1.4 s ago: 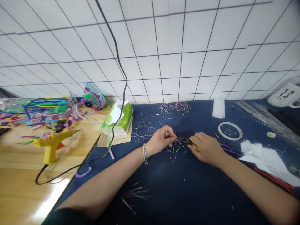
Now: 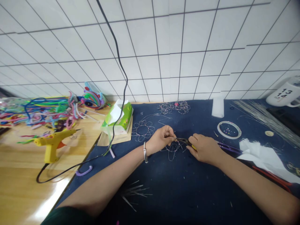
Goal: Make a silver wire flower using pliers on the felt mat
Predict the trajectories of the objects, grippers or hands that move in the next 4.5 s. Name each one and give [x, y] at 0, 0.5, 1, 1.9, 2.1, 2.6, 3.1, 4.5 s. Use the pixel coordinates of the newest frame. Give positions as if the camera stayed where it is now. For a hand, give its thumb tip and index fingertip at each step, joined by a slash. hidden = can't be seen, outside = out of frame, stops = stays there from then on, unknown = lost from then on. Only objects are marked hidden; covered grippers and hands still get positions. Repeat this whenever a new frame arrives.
yellow-handled pliers: [187, 142] [188, 141] [190, 136] [194, 134] [195, 133] [195, 133] [194, 133] [187, 143]
silver wire flower: [174, 148] [174, 147] [175, 144] [178, 147] [178, 145] [177, 144] [177, 145] [167, 132]
left hand: [176, 138]/[173, 136] [176, 138]/[174, 135] [176, 135]/[175, 132] [178, 136]/[178, 137] [177, 135]/[178, 136] [177, 137]/[178, 132] [179, 138]/[179, 134] [165, 124]/[166, 125]
right hand: [190, 147]/[193, 144] [191, 145]/[193, 144] [189, 143]/[188, 140] [191, 140]/[190, 141] [192, 139]/[190, 139] [192, 138]/[190, 139] [191, 139]/[190, 139] [194, 147]/[191, 145]

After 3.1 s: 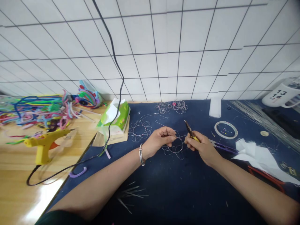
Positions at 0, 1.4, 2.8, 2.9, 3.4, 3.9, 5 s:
yellow-handled pliers: [191, 133] [185, 143] [191, 133] [193, 131] [189, 134] [185, 138] [190, 131]
silver wire flower: [174, 145] [163, 132] [166, 136] [167, 138] [174, 145] stops
left hand: [176, 138]/[176, 134] [162, 124]/[163, 125] [165, 128]/[166, 128] [166, 130]/[167, 130] [175, 138]/[174, 137] [177, 141]/[175, 139] [178, 141]/[180, 141]
right hand: [188, 139]/[187, 140] [191, 147]/[188, 145] [191, 142]/[188, 137] [192, 140]/[190, 135] [191, 141]/[187, 135] [189, 143]/[185, 139] [189, 138]/[186, 134]

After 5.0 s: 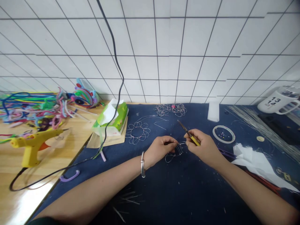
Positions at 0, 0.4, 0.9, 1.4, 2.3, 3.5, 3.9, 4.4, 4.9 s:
yellow-handled pliers: [190, 134] [190, 135] [193, 135] [186, 142] [189, 140] [184, 142] stops
silver wire flower: [174, 150] [175, 152] [173, 151] [171, 145] stops
left hand: [177, 144]/[179, 145] [178, 146]/[180, 146] [175, 143]/[177, 145] [171, 137]/[172, 139] [170, 138]/[172, 139] [172, 140]/[172, 143] [172, 138]/[172, 141] stops
right hand: [189, 142]/[186, 138] [189, 143]/[186, 139] [191, 140]/[189, 136] [188, 146]/[188, 142] [193, 143]/[193, 137] [192, 144]/[188, 140] stops

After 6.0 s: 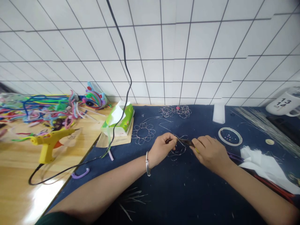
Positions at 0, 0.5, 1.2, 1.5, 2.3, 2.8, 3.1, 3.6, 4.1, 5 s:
silver wire flower: [177, 148] [176, 147] [177, 148] [177, 148] [176, 147] [176, 147] [182, 156] [182, 159] [182, 163] [181, 165]
left hand: [176, 140]/[177, 142] [174, 141]/[175, 143] [174, 142]/[175, 144] [174, 142]/[175, 145] [175, 139]/[176, 141] [175, 139]/[175, 141] [182, 146]/[182, 148] [184, 150]/[184, 148] stops
right hand: [194, 148]/[194, 142] [192, 149]/[192, 144] [194, 149]/[193, 145] [193, 149]/[193, 146] [193, 148]/[192, 143] [193, 148]/[192, 143] [192, 149]/[191, 145] [193, 148]/[192, 143] [191, 150]/[189, 145] [189, 152]/[187, 149]

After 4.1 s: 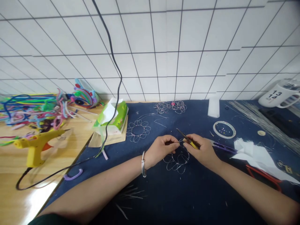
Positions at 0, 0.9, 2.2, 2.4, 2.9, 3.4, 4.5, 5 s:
silver wire flower: [177, 157] [176, 160] [176, 156] [176, 156] [178, 155] [181, 156] [179, 158] [180, 152]
left hand: [179, 145]/[179, 145] [178, 146]/[180, 145] [175, 142]/[175, 146] [174, 140]/[173, 145] [173, 142]/[176, 142] [177, 142]/[176, 143] [175, 142]/[174, 146] [172, 138]/[172, 142]

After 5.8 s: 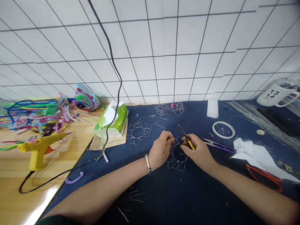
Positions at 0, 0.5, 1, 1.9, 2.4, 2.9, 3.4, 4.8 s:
yellow-handled pliers: [187, 138] [186, 140] [187, 140] [185, 141] [185, 140] [185, 141] stops
silver wire flower: [178, 155] [179, 159] [180, 159] [181, 160] stops
left hand: [172, 139]/[173, 141] [175, 142]/[175, 144] [174, 141]/[175, 143] [176, 144]/[176, 145] [176, 145]/[176, 145] [176, 144]/[176, 143] [177, 145]/[174, 147] [176, 146]/[174, 147]

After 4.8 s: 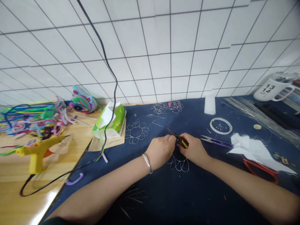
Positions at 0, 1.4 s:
silver wire flower: [179, 159] [169, 145]
left hand: [174, 143]/[172, 144] [164, 131]/[165, 132]
right hand: [180, 145]/[179, 141] [185, 141]/[184, 137]

